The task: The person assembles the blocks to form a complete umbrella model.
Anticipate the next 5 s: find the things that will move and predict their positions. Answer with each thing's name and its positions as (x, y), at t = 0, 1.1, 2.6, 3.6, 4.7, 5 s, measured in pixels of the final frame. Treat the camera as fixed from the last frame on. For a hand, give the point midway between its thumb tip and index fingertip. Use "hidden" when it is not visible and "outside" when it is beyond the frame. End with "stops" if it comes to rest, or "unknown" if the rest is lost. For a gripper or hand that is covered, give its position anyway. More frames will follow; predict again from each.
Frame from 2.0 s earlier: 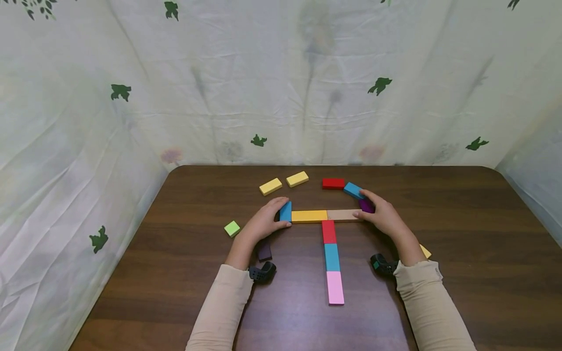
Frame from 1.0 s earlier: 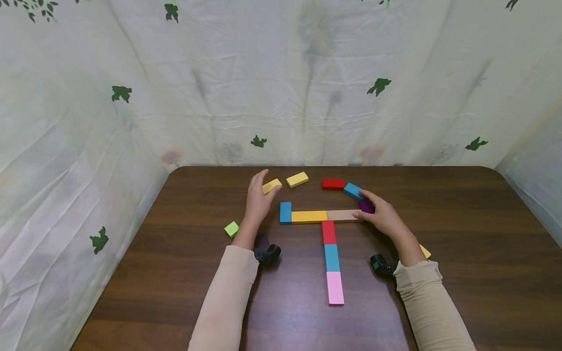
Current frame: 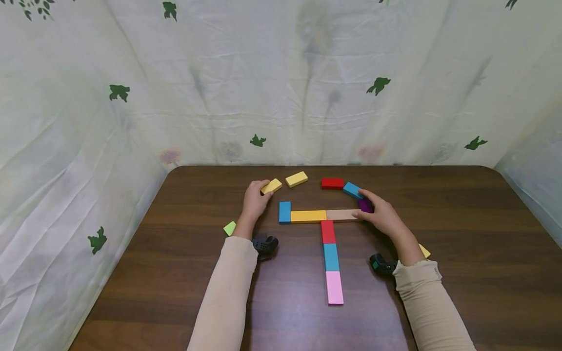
pale yellow rectangular block: (271, 186) (284, 188) (291, 192) stops
left hand: (264, 186) (276, 187) (281, 190) (281, 191) (281, 200) (281, 200)

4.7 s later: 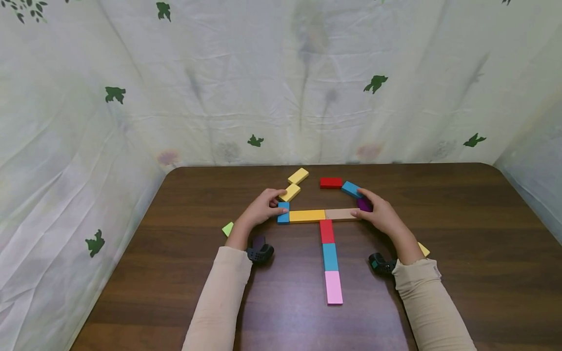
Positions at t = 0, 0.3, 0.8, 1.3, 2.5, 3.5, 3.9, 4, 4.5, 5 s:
pale yellow rectangular block: (299, 176) (299, 176) (299, 176) (299, 176) (299, 176) (305, 178) (309, 180) stops
left hand: (279, 201) (279, 201) (279, 200) (281, 189) (286, 174) (290, 174) (294, 177) stops

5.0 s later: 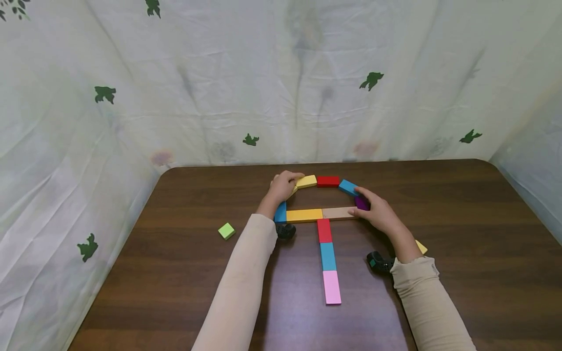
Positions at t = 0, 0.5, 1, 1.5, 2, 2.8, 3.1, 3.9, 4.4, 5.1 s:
pale yellow rectangular block: (421, 248) (421, 248) (421, 248) (421, 248) (421, 248) (421, 248) (409, 257) (403, 259) (377, 285) (345, 321)
dark brown rectangular block: (254, 249) (254, 249) (254, 249) (254, 249) (254, 249) (254, 249) (254, 251) (259, 253) (270, 265) (288, 291)
left hand: (292, 177) (290, 173) (278, 170) (262, 195) (249, 225) (250, 247) (250, 248) (255, 251) (266, 264) (284, 291)

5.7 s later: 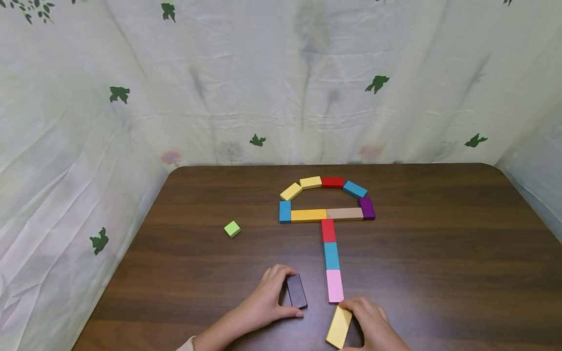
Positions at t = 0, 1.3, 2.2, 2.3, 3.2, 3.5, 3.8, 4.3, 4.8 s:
pale yellow rectangular block: (339, 327) (331, 325) (328, 323) stops
dark brown rectangular block: (297, 292) hidden (297, 293) (297, 293) (300, 297) (302, 301) stops
right hand: (327, 328) (323, 321) (320, 314) (320, 310) (319, 305) stops

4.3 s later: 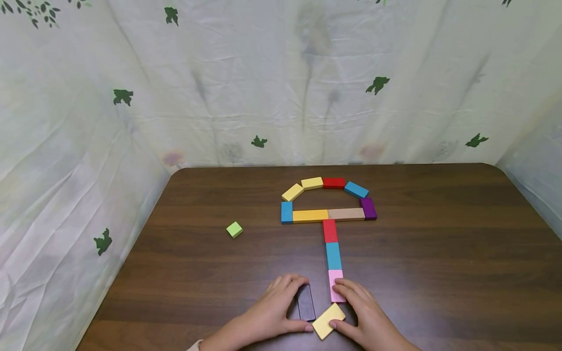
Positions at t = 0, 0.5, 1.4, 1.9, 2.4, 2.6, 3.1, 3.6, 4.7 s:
small lime green block: (234, 229) (234, 229) (234, 229) (234, 229) (241, 228) (249, 228) (270, 238) (288, 257) (298, 271)
left hand: (303, 301) (280, 266) (234, 226) (228, 229) (235, 228) (243, 229) (264, 239) (282, 257) (293, 270)

